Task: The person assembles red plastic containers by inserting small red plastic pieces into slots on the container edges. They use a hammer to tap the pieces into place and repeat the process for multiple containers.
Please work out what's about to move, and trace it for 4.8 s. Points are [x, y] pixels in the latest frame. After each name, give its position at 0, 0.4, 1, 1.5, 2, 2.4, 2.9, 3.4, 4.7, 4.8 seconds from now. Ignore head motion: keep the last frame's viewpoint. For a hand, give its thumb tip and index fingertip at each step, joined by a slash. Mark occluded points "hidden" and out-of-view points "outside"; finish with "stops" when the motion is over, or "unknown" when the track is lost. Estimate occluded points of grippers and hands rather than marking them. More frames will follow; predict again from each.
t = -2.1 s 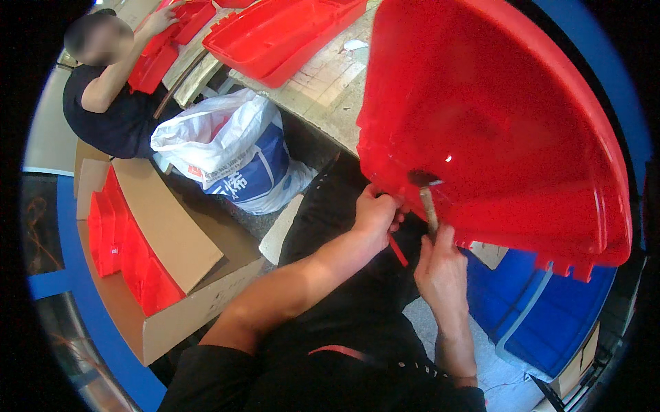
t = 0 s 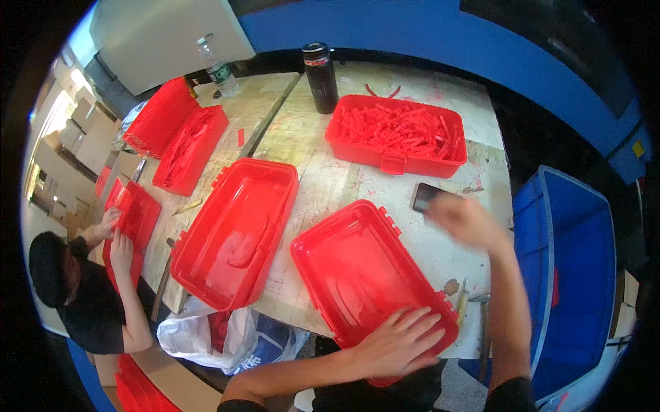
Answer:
red plastic container lid: [366, 283] [373, 296] [389, 309] [411, 318] [397, 319] [392, 318] [374, 316] [366, 314] [363, 312] [361, 311]
black smartphone: [431, 200] [446, 205] stops
small yellow-handled knife: [461, 307] [461, 307] [467, 311] [454, 347] [445, 325] [442, 342] [458, 328] [467, 325] [479, 354] [474, 356]
left hand: [436, 350]/[443, 326] [431, 291]/[433, 274] [413, 277]/[415, 256] [426, 283]/[440, 259] [438, 290]/[437, 274] [450, 290]/[438, 279] [451, 287]/[439, 280] [457, 287]/[449, 278] [379, 228]/[372, 214] [346, 230]/[345, 212]
right hand: [430, 223]/[429, 226] [476, 209]/[482, 213] [466, 326]/[477, 305] [457, 347]/[452, 345] [449, 325]/[441, 332] [444, 343]/[437, 351] [459, 334]/[458, 337] [465, 329]/[464, 333] [471, 354]/[479, 346] [468, 354]/[475, 347]

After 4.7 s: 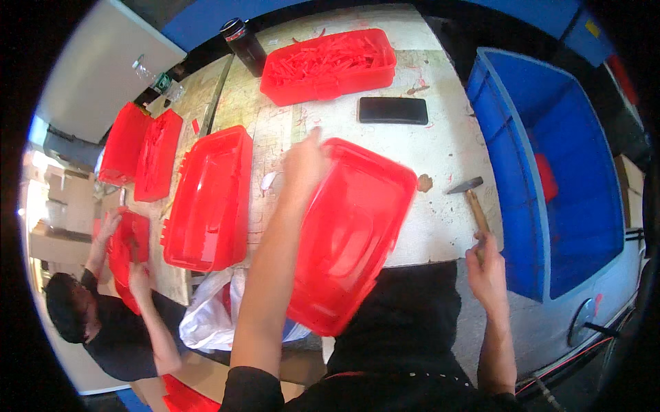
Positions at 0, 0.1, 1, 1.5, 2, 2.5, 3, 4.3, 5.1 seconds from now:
red plastic container lid: [345, 237] [343, 237] [361, 233] [350, 232] [351, 237] [352, 233] [360, 236] [363, 227] [341, 223]
small yellow-handled knife: [481, 249] [479, 251] [468, 189] [462, 262] [455, 226] [426, 303] [439, 211] [439, 238] [473, 258]
left hand: [331, 149]/[322, 139] [301, 161]/[296, 147] [287, 190]/[273, 174] [403, 192]/[397, 174] [404, 190]/[388, 180] [405, 185]/[388, 174] [410, 182]/[397, 174] [409, 179]/[396, 171] [275, 235]/[270, 224]
right hand: [472, 251]/[477, 240] [468, 252]/[473, 242] [465, 192]/[466, 204] [457, 272]/[447, 280] [448, 234]/[439, 252] [425, 310]/[425, 316] [462, 222]/[464, 230] [457, 251]/[461, 258] [457, 266]/[457, 253]

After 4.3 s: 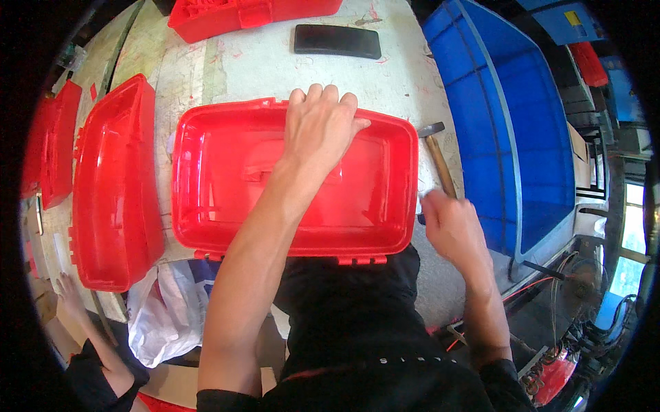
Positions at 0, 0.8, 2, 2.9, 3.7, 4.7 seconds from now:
red plastic container lid: [296, 180] [274, 182] [299, 161] [299, 161] [298, 240] [380, 197]
small yellow-handled knife: [423, 201] [425, 214] hidden [417, 157] stops
red plastic handle: hidden hidden hidden [430, 267] [400, 231] [539, 180]
left hand: [360, 122]/[343, 112] [194, 216]/[185, 200] [191, 297]/[191, 300] [357, 119]/[345, 114] [204, 213]/[235, 190] [325, 342]/[337, 313]
right hand: [424, 207]/[427, 214] [420, 222]/[417, 206] [456, 190]/[456, 170] [453, 232]/[434, 235] [415, 220]/[395, 232] [523, 196]/[515, 168]

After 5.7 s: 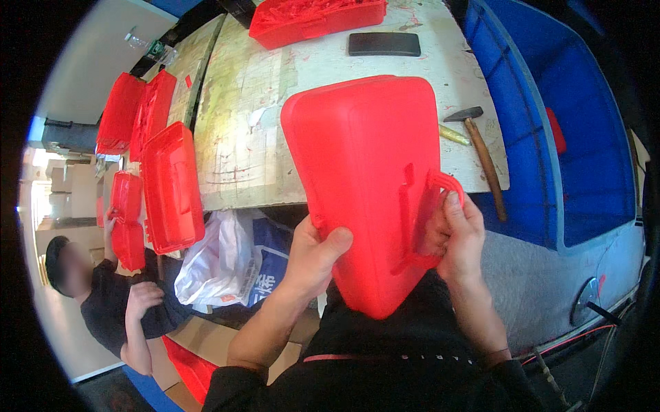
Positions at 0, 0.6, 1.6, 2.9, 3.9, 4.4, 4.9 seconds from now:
red plastic container lid: [366, 191] [334, 215] [347, 306] [162, 192] [172, 179] stops
red plastic container lid: [556, 131] [556, 131] [556, 131] [556, 131] [547, 113] [368, 67] [311, 153]
red plastic handle: [445, 206] [421, 254] [406, 282] hidden hidden hidden hidden
left hand: [343, 233]/[350, 203] [214, 150]/[249, 126] [332, 216]/[330, 225] [191, 195]/[186, 205] [381, 153]/[383, 126] [258, 93]/[259, 70] [252, 169]/[256, 154]
right hand: [452, 193]/[438, 199] [415, 272]/[418, 268] [395, 305]/[414, 294] [543, 53]/[540, 54] [545, 143]/[542, 121] [521, 97]/[526, 85] outside

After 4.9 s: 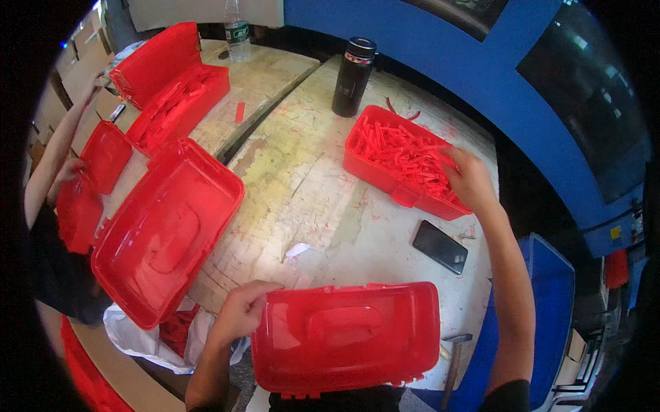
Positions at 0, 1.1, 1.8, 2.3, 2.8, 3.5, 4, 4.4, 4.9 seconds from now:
red plastic container lid: [345, 338] [356, 348] [357, 369] [370, 374] [371, 372] [377, 370] [380, 369] [381, 367] [383, 363]
small red plastic strip: hidden [433, 369] [400, 304] [395, 310] [396, 307] hidden hidden hidden hidden
left hand: [266, 300]/[278, 288] [401, 381]/[389, 377] [377, 299]/[377, 287] [386, 314]/[378, 301] [384, 308]/[378, 297] [389, 302]/[384, 294] [395, 301]/[393, 292] [393, 296]/[392, 291] [393, 290]/[391, 283]
right hand: [446, 177]/[444, 169] [451, 369]/[456, 357] [417, 319]/[422, 323] [407, 319]/[413, 326] [406, 315]/[410, 323] [411, 313]/[414, 316] [413, 307]/[416, 313] [417, 304]/[418, 305] [414, 299]/[415, 300]

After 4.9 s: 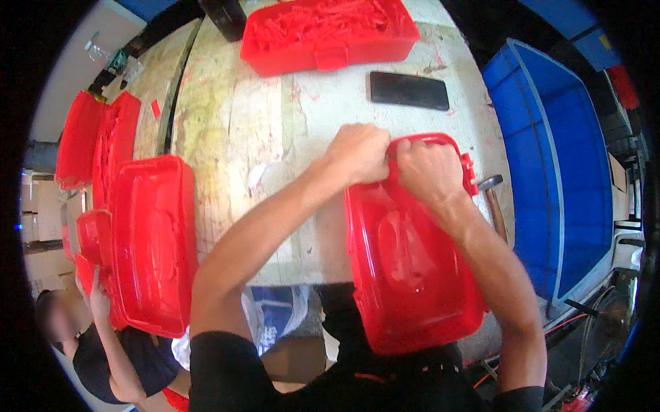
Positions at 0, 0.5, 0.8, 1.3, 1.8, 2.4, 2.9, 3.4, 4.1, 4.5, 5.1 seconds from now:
red plastic container lid: [415, 247] [416, 248] [415, 246] [414, 246] [417, 242] [416, 243] [362, 239] [339, 218] [342, 229] [354, 237] [402, 255]
small red plastic strip: hidden hidden hidden hidden hidden hidden hidden hidden [457, 250] [455, 187] [391, 174]
left hand: [378, 160]/[373, 154] [373, 165]/[374, 157] [375, 165]/[374, 155] [377, 160]/[371, 155] [376, 162]/[371, 159] [379, 157]/[377, 148] [293, 182]/[288, 173] [264, 282]/[258, 279] [451, 224]/[456, 200] [380, 145]/[371, 132] [351, 178]/[359, 166]
right hand: [406, 160]/[410, 160] [407, 153]/[409, 153] [406, 151]/[410, 149] [410, 159]/[414, 158] [403, 152]/[406, 154] [404, 152]/[409, 151] [370, 33]/[371, 32] [378, 26]/[375, 25] [461, 250]/[456, 248] [465, 195]/[470, 191] [406, 184]/[413, 178]

